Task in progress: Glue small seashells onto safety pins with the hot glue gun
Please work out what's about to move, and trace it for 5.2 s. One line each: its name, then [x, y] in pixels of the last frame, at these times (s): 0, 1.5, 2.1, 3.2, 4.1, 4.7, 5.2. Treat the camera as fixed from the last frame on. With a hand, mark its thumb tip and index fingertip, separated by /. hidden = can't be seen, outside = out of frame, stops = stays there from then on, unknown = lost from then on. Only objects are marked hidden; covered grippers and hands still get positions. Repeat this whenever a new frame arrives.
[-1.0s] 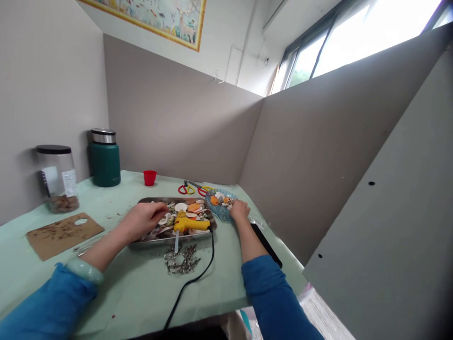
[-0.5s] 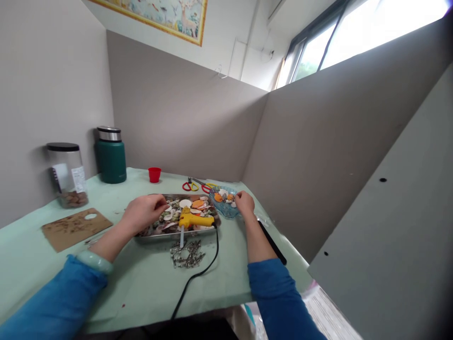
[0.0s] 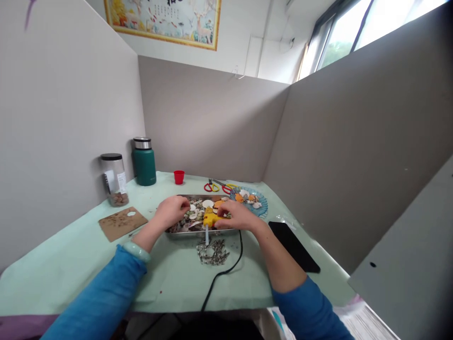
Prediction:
left hand: [189, 208]/[189, 210] [204, 194]/[202, 197] [209, 197]/[206, 200] [209, 195]/[207, 201] [210, 199]/[209, 201] [210, 198]/[207, 200] [210, 196]/[209, 195]
right hand: [217, 224]/[222, 219] [211, 194]/[209, 196] [210, 200]/[205, 191] [215, 195]/[215, 200] [213, 198]/[215, 202] stops

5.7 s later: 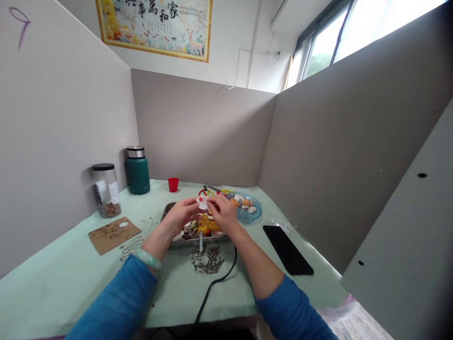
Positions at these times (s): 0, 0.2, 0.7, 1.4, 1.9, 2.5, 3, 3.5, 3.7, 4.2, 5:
yellow hot glue gun: [206, 225] [206, 225] [206, 225] [206, 225] [206, 225] [206, 225] [205, 225] [220, 196] [219, 197] [217, 202] [219, 203]
white scallop shell with pink spots: [202, 203] [204, 205] [201, 207] [202, 210] [202, 209] [202, 212] [186, 205] [209, 228] stops
left hand: [203, 204]/[205, 201] [205, 206]/[207, 202] [204, 202]/[203, 203] [203, 206]/[206, 203] [202, 207]/[202, 205] [200, 206]/[202, 205] [185, 202]/[185, 202] [204, 215]/[204, 220] [195, 211]/[196, 215] [190, 224]/[193, 221] [172, 220]/[176, 220]
right hand: [209, 204]/[205, 202] [210, 202]/[210, 198] [203, 208]/[205, 208] [205, 208]/[207, 211] [206, 207]/[208, 212] [205, 208]/[207, 212] [210, 231]/[212, 221] [213, 204]/[213, 205] [212, 207]/[213, 208] [211, 211]/[217, 217] [212, 214]/[212, 214]

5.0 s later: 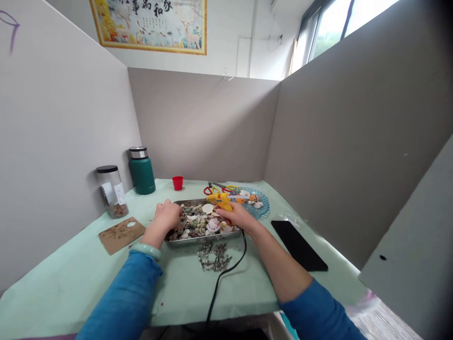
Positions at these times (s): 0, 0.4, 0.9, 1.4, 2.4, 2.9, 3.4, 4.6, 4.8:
small grey-white seashell: hidden hidden hidden hidden hidden [196, 209] [197, 204] [195, 194] [193, 197]
left hand: [177, 219]/[181, 219] [188, 215]/[190, 215] [177, 221]/[181, 221] [181, 218]/[182, 218] [191, 221]/[197, 217] [200, 209]/[195, 212] [199, 203]/[193, 201] [192, 197]/[194, 192] [189, 193]/[195, 195]
right hand: [217, 211]/[217, 211] [216, 212]/[216, 211] [216, 214]/[216, 212] [216, 214]/[216, 213] [216, 214]/[217, 214] [217, 212]/[218, 214] [219, 207]/[222, 214] [221, 206]/[225, 217] [222, 205]/[225, 217]

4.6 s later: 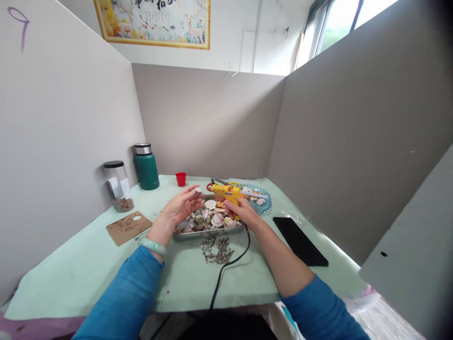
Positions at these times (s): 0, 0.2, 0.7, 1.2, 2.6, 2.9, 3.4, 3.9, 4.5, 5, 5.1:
yellow hot glue gun: [229, 193] [229, 192] [230, 193] [228, 194] [228, 194] [228, 194] [231, 191] [235, 189] [239, 188] stops
left hand: [196, 192]/[198, 188] [193, 189]/[199, 190] [196, 194]/[199, 187] [195, 191]/[196, 190] [196, 192]/[200, 192] [193, 190]/[198, 194] [207, 215]/[210, 209] [211, 213]/[221, 213] [225, 213]/[229, 212] [231, 209]/[228, 210] [224, 200]/[224, 203]
right hand: [224, 201]/[228, 212] [225, 201]/[228, 212] [227, 201]/[222, 205] [225, 203]/[223, 210] [223, 204]/[221, 207] [223, 204]/[223, 212] [226, 199]/[225, 207] [230, 195]/[226, 201] [234, 193]/[228, 198] [238, 191]/[230, 194] [237, 191]/[230, 194]

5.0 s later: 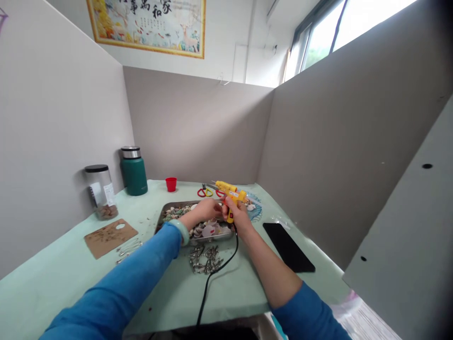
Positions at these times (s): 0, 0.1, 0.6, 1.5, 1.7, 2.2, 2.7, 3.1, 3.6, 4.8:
yellow hot glue gun: [231, 193] [231, 192] [226, 197] [224, 198] stops
small greenish spiral seashell: hidden [212, 207] [196, 204] [192, 201] [192, 204] hidden hidden hidden hidden hidden
left hand: [221, 216]/[218, 217] [215, 207]/[214, 209] [196, 203]/[199, 200] [192, 204]/[194, 196] [193, 205]/[194, 197] [200, 226]/[205, 216] [188, 223]/[191, 220] [192, 222]/[193, 216] [191, 216]/[193, 214] [190, 202]/[190, 204]
right hand: [228, 197]/[220, 200] [227, 198]/[220, 201] [220, 203]/[218, 211] [218, 206]/[215, 209] [218, 207]/[214, 209] [215, 208]/[214, 208] [215, 209]/[213, 209] [214, 209]/[213, 209] [215, 208]/[214, 209] [214, 211]/[212, 213]

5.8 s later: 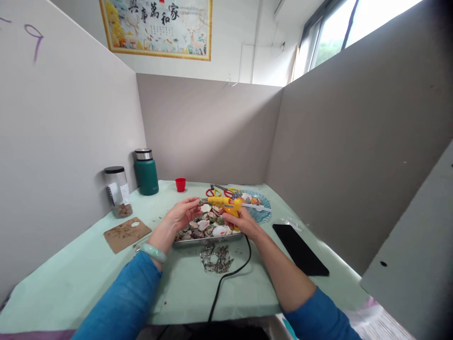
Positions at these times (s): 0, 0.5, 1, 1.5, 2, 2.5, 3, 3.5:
small greenish spiral seashell: [200, 202] [201, 201] [200, 200] [199, 202] [201, 203] [202, 207] [203, 221] hidden
left hand: [200, 202]/[198, 199] [205, 207]/[202, 199] [202, 201]/[201, 196] [196, 200]/[200, 197] [199, 202]/[203, 199] [205, 211]/[204, 202] [202, 228]/[202, 222] [178, 185]/[176, 182]

